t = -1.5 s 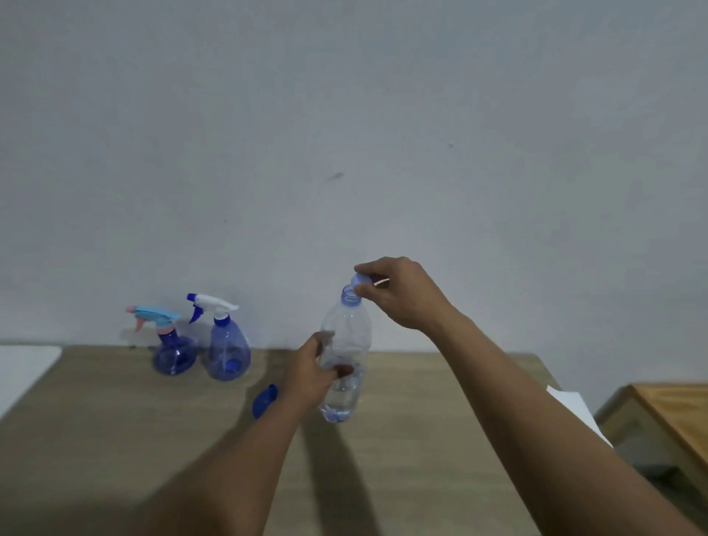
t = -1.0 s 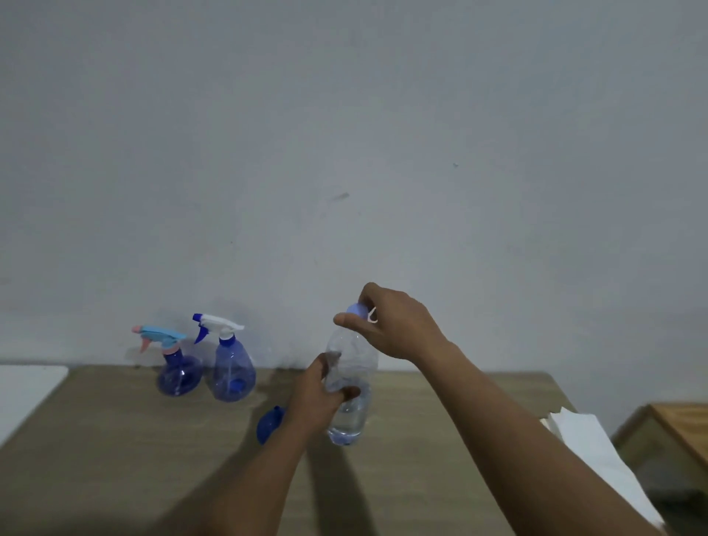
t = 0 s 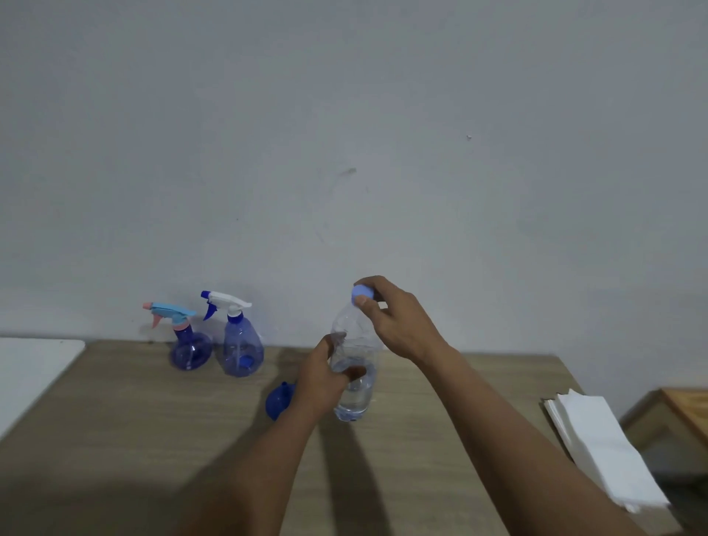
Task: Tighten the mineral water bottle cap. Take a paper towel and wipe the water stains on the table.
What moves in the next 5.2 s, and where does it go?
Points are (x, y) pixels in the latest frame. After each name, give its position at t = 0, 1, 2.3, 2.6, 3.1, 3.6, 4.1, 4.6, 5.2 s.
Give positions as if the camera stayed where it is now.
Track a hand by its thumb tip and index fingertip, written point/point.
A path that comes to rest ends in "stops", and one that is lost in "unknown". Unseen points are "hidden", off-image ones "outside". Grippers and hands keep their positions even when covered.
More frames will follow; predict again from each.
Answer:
clear plastic water bottle: (356, 357) (356, 356) (354, 318) (350, 313) (349, 351) stops
light blue bottle cap: (363, 294) (365, 295) (353, 259) (350, 255) stops
small blue funnel: (279, 400) (279, 400) (300, 359) (300, 356) (297, 361) stops
white paper towel sheet: (611, 448) (611, 448) (611, 448) (611, 448) (611, 448) (611, 448) (595, 435) (587, 440) (597, 445)
left hand: (361, 366)/(348, 338) (364, 361)/(345, 335) (304, 367)/(295, 356) (307, 363)/(292, 344) (353, 377)/(355, 375) (507, 396)/(511, 380) (572, 419)/(587, 415) (579, 431)/(590, 424) (633, 393)/(632, 395)
right hand: (359, 294)/(357, 290) (354, 307)/(364, 286) (337, 322)/(371, 284) (332, 317)/(368, 280) (396, 351)/(407, 338) (572, 436)/(583, 441) (599, 454)/(605, 458) (609, 459)/(604, 464) (693, 442)/(677, 433)

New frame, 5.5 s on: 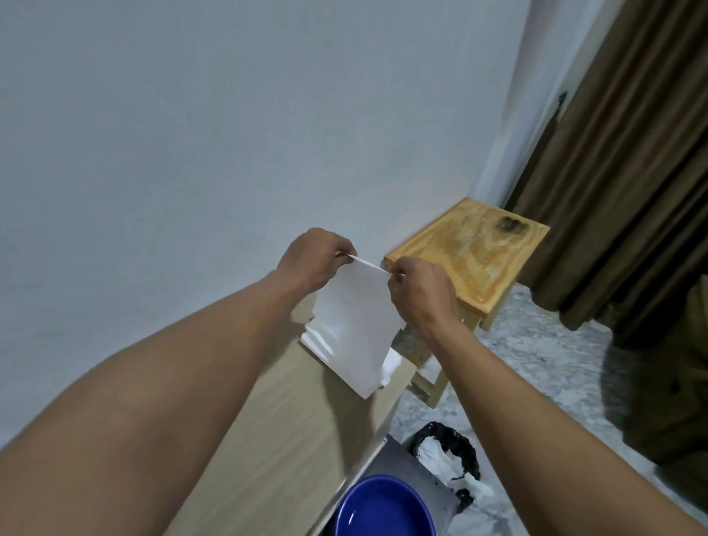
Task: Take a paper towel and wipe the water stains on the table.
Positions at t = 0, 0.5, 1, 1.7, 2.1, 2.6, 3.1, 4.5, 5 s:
white paper towel sheet: (357, 320) (363, 312) (361, 314) (357, 288) (288, 290) hidden hidden hidden outside
left hand: (349, 254)/(351, 253) (346, 243)/(348, 241) (336, 248)/(342, 248) (338, 241)/(345, 243) (275, 240)/(284, 236) outside unknown
right hand: (405, 275)/(393, 278) (404, 258)/(395, 256) (399, 257)/(387, 257) (400, 251)/(390, 254) (351, 254)/(341, 242) outside unknown

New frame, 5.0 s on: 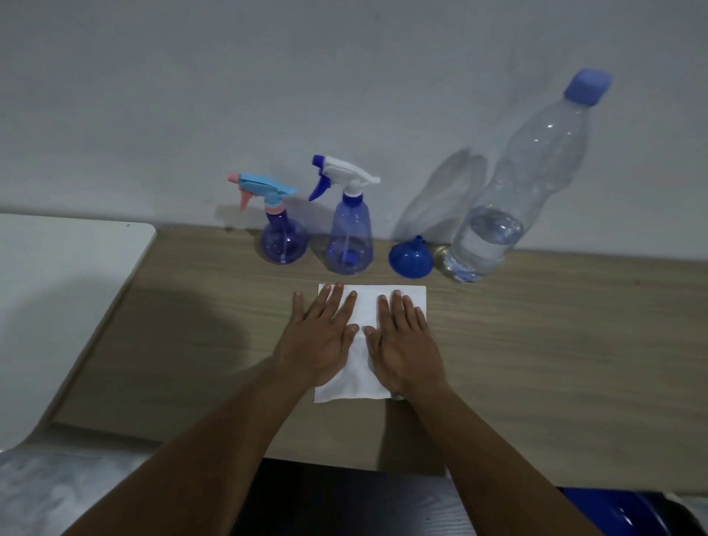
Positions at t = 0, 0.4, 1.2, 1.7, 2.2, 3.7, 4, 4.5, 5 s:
white paper towel sheet: (363, 339) (456, 340) (446, 372) (284, 360) (258, 405) (516, 435) (570, 407) outside outside
left hand: (354, 324)/(351, 289) (450, 323)/(438, 291) (437, 364)/(429, 322) (267, 358)/(269, 314) (237, 403)/(242, 353) (492, 407)/(483, 402) (547, 382)/(558, 381) outside outside
right hand: (370, 325)/(386, 292) (468, 325)/(475, 297) (462, 364)/(472, 331) (296, 346)/(312, 312) (269, 394)/(288, 356) (568, 428)/(550, 415) (636, 420)/(628, 415) outside outside

